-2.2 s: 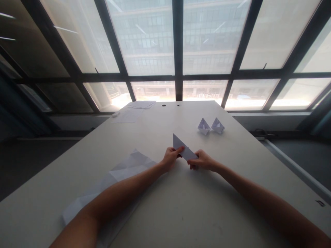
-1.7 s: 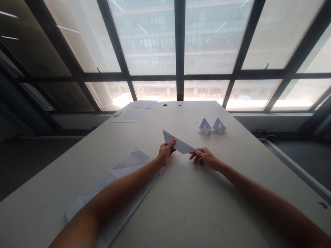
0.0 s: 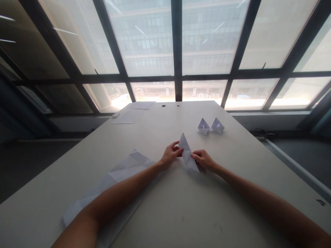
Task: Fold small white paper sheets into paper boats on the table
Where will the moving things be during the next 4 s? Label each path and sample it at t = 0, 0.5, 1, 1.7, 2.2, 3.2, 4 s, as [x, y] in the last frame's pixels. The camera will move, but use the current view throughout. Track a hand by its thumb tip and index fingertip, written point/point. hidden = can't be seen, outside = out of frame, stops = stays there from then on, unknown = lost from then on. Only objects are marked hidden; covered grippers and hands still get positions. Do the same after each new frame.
left hand: [184, 148]/[182, 142] [188, 153]/[184, 152] [192, 159]/[189, 154] [187, 153]/[187, 146] [186, 155]/[189, 150] [185, 159]/[190, 156] [187, 158]/[189, 154]
right hand: [190, 156]/[195, 162] [190, 155]/[194, 160] [189, 154]/[192, 159] [192, 151]/[193, 157] [192, 152]/[195, 156] [194, 158]/[192, 156] [194, 154]/[195, 151]

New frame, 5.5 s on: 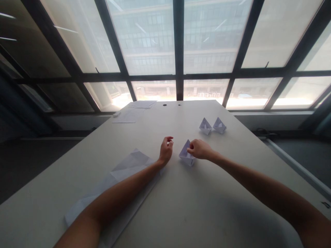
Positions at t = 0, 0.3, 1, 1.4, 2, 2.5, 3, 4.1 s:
white paper boat: [187, 154] [189, 152] [189, 127] stops
creased white paper sheet: [115, 194] [115, 194] [115, 194] [115, 194] [115, 194] [146, 187] [170, 180] [186, 169]
left hand: [172, 141]/[173, 138] [172, 142]/[173, 138] [173, 144]/[174, 139] [173, 145]/[174, 139] [185, 141]/[188, 140] [172, 142]/[176, 143] [178, 169]/[183, 154] [179, 168]/[182, 150]
right hand: [189, 150]/[192, 152] [191, 149]/[192, 151] [189, 125]/[189, 123] [188, 123]/[190, 121] [196, 124]/[198, 131] [172, 167]/[166, 162] [189, 158]/[183, 152] [196, 164]/[191, 151]

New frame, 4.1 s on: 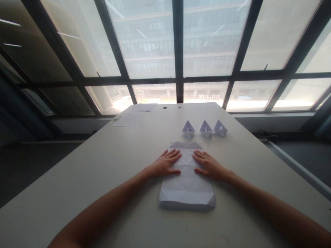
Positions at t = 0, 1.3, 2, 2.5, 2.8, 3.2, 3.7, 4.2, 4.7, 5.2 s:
creased white paper sheet: [187, 174] [189, 165] [190, 164] [192, 161] [193, 167] [191, 169] [189, 165] [190, 164] [190, 164] [191, 166]
left hand: [180, 173]/[183, 154] [177, 156]/[178, 157] [174, 150]/[173, 146] [176, 159]/[176, 146] [181, 166]/[185, 157] [186, 170]/[189, 157] [190, 162]/[191, 151] [188, 161]/[187, 149] [184, 157]/[185, 148] [181, 154]/[182, 151]
right hand: [197, 168]/[192, 155] [200, 160]/[197, 160] [201, 153]/[201, 151] [204, 154]/[202, 150] [200, 157]/[199, 150] [192, 165]/[190, 154] [190, 161]/[189, 151] [192, 159]/[193, 148] [196, 157]/[195, 149] [199, 154]/[200, 148]

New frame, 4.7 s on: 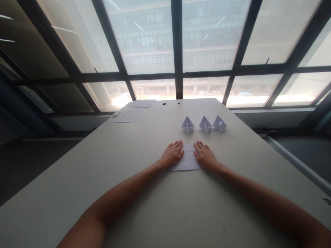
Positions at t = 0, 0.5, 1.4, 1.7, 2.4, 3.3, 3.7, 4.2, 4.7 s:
left hand: [184, 151]/[184, 144] [180, 149]/[181, 146] [186, 156]/[187, 142] [186, 155]/[187, 147] [170, 141]/[173, 139] [186, 154]/[192, 149] [186, 154]/[191, 147] [187, 155]/[189, 146] [188, 159]/[190, 147]
right hand: [195, 152]/[194, 144] [197, 148]/[199, 143] [202, 143]/[202, 137] [198, 146]/[197, 142] [196, 161]/[184, 152] [194, 161]/[183, 161] [191, 161]/[184, 158] [192, 156]/[185, 151] [194, 158]/[187, 148]

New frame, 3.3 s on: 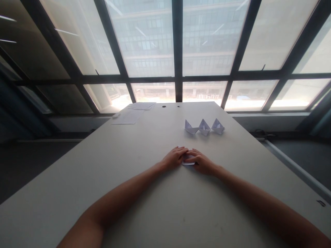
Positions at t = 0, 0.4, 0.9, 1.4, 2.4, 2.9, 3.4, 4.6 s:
right hand: [193, 163]/[182, 163] [190, 164]/[183, 161] [190, 159]/[183, 154] [192, 160]/[186, 150] [189, 158]/[186, 148] [190, 157]/[188, 148] stops

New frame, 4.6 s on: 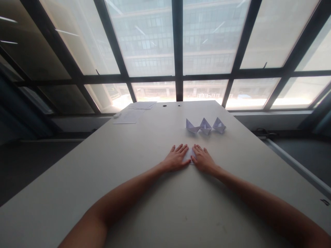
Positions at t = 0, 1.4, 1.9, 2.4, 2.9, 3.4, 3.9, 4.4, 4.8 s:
right hand: [192, 156]/[192, 147] [194, 158]/[188, 147] [193, 156]/[191, 147] [195, 156]/[189, 147] [194, 156]/[190, 148] [196, 155]/[196, 146] [191, 158]/[189, 148] [187, 163]/[187, 148] [187, 166]/[187, 149]

